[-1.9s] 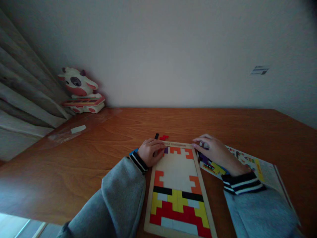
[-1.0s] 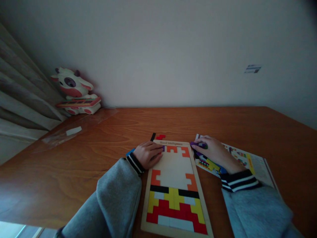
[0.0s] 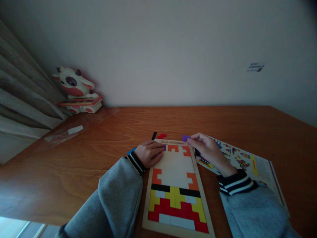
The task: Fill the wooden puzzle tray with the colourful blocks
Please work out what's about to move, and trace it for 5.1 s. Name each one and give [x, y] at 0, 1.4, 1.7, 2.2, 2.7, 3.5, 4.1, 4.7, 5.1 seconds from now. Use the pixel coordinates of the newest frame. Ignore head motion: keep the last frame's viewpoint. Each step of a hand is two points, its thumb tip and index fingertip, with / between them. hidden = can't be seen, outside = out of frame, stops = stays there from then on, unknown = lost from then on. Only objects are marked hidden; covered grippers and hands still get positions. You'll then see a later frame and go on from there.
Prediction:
purple L-shaped block: [186, 138] [182, 148] stops
purple block: hidden hidden hidden [203, 146] [205, 145] [209, 142] [207, 141] [206, 138] [206, 137]
left hand: [162, 154]/[165, 151] [162, 154]/[166, 150] [161, 154]/[165, 150] [157, 147]/[160, 145] [158, 147]/[161, 146] [158, 148]/[162, 147] [159, 149]/[162, 148] [166, 160]/[172, 151] [162, 154]/[165, 149]
right hand: [189, 139]/[190, 141] [183, 148]/[183, 143] [190, 142]/[189, 141] [200, 149]/[197, 144] [203, 149]/[201, 144] [205, 145]/[207, 144] [204, 144]/[205, 141] [204, 141]/[204, 136] [206, 138]/[204, 136]

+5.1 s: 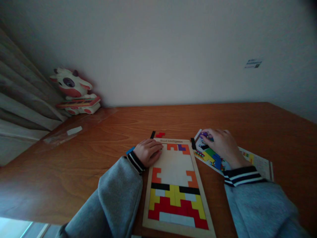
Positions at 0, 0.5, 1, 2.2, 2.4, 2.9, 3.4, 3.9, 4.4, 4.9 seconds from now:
purple block: [205, 134] [204, 132] [204, 131] [174, 158] [174, 159] [193, 142] [203, 142] stops
orange U-shaped block: [172, 147] [172, 147] [172, 147] [172, 147] [168, 147] [171, 155] [171, 155] [171, 155] [170, 156] [174, 166]
black bar block: [153, 135] [153, 135] [153, 135] [153, 135] [153, 135] [153, 135] [153, 135] [150, 136] [149, 136] [147, 138]
left hand: [160, 152]/[164, 148] [159, 155]/[164, 152] [160, 154]/[164, 150] [161, 154]/[163, 151] [161, 154]/[162, 151] [158, 149]/[160, 146] [151, 142]/[153, 140] [149, 141]/[152, 135] [147, 141]/[152, 138] [148, 141]/[148, 136]
right hand: [204, 136]/[203, 134] [203, 133]/[201, 130] [202, 132]/[202, 128] [173, 154]/[171, 155] [173, 155]/[171, 156] [193, 139]/[191, 139] [195, 144]/[192, 138] [193, 146]/[191, 135] [176, 161]/[170, 159] [195, 147]/[189, 141]

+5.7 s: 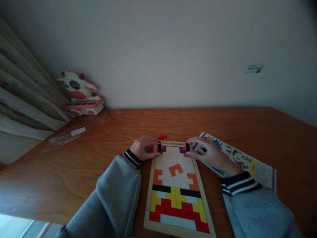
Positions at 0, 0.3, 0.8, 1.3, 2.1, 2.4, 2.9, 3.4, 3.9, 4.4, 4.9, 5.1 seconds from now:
orange U-shaped block: [175, 169] [175, 169] [175, 169] [175, 168] [196, 141] [197, 144] stops
black bar block: [159, 147] [169, 153] [168, 152] [168, 152] [168, 152] [168, 152] [168, 152] [168, 152] [168, 152] [168, 153] hidden hidden
black bar block: [188, 147] [177, 153] stops
green block: [213, 154] [213, 154] [213, 154] [213, 154] [213, 154] [213, 154] [213, 154] [213, 153] [212, 153] [182, 149] [174, 148] [174, 145]
left hand: [160, 155]/[160, 145] [170, 161]/[171, 153] [167, 155]/[170, 151] [167, 154]/[170, 151] [156, 144]/[158, 142] [157, 145]/[159, 143] [157, 146]/[159, 144] [157, 146]/[159, 145] [157, 146]/[159, 145] [170, 159]/[171, 148] [168, 154]/[170, 153] [169, 156]/[171, 154]
right hand: [189, 152]/[187, 144] [178, 160]/[174, 154] [180, 159]/[177, 151] [177, 172]/[175, 164] [200, 139]/[200, 140] [211, 143]/[212, 141] [214, 145]/[214, 142] [211, 156]/[211, 150] [210, 155]/[209, 150] [183, 150]/[183, 145] [176, 147]/[174, 144] [176, 147]/[173, 143]

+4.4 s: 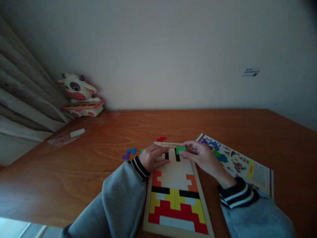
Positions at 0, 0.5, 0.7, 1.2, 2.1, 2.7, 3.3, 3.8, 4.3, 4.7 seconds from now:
green block: [181, 151] [173, 150] [173, 147] [172, 147] [172, 156] stops
left hand: [169, 161]/[170, 150] [167, 156]/[169, 155] [168, 158]/[170, 156] [168, 158]/[170, 156] [159, 157]/[168, 150] [162, 156]/[169, 152] [164, 157]/[169, 155] [166, 157]/[169, 154] [145, 150]/[148, 144] [132, 155]/[137, 150]
right hand: [182, 152]/[181, 147] [175, 149]/[173, 146] [175, 149]/[172, 145] [177, 150]/[171, 148] [173, 158]/[170, 157] [173, 159]/[173, 156] [174, 159]/[173, 153] [175, 155]/[173, 153] [208, 138]/[208, 139] [215, 142]/[214, 142]

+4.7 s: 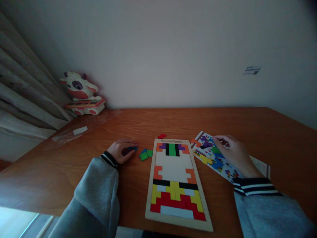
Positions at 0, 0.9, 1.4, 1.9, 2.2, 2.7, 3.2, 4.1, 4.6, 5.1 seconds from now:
blue block: [218, 165] [218, 165] [218, 165] [219, 168] [218, 167] [226, 163] [178, 159] [162, 152] [163, 150] [163, 149]
blue block: [222, 156] [222, 156] [222, 156] [222, 156] [222, 156] [222, 156] [222, 156] [226, 155] [190, 146] [182, 152]
left hand: [134, 151]/[138, 147] [141, 160]/[144, 155] [139, 165]/[142, 161] [139, 170]/[141, 165] [139, 169]/[142, 163] [148, 163]/[150, 159] [176, 164]/[177, 160] [157, 156]/[158, 151] [161, 163]/[163, 156] [160, 156]/[164, 154]
right hand: [214, 139]/[213, 139] [215, 172]/[214, 162] [218, 174]/[217, 165] [220, 174]/[222, 165] [218, 173]/[223, 165] [221, 167]/[221, 165] [186, 161]/[187, 161] [221, 156]/[220, 157] [192, 149]/[191, 143] [184, 157]/[180, 155]

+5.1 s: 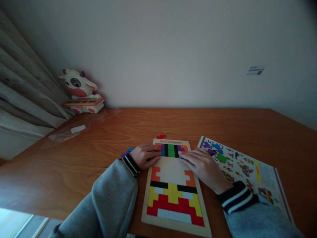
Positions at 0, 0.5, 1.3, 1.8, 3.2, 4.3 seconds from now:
orange U-shaped block: [199, 151] [199, 151] [199, 151] [199, 151] [202, 145] [172, 175]
left hand: [158, 157]/[162, 155] [157, 158]/[163, 154] [157, 157]/[163, 152] [147, 149]/[149, 147] [144, 152]/[148, 149] [161, 180]/[168, 177]
right hand: [184, 159]/[180, 157] [185, 162]/[177, 158] [187, 157]/[182, 154] [216, 139]/[214, 139] [208, 145]/[204, 146] [176, 175]/[174, 172]

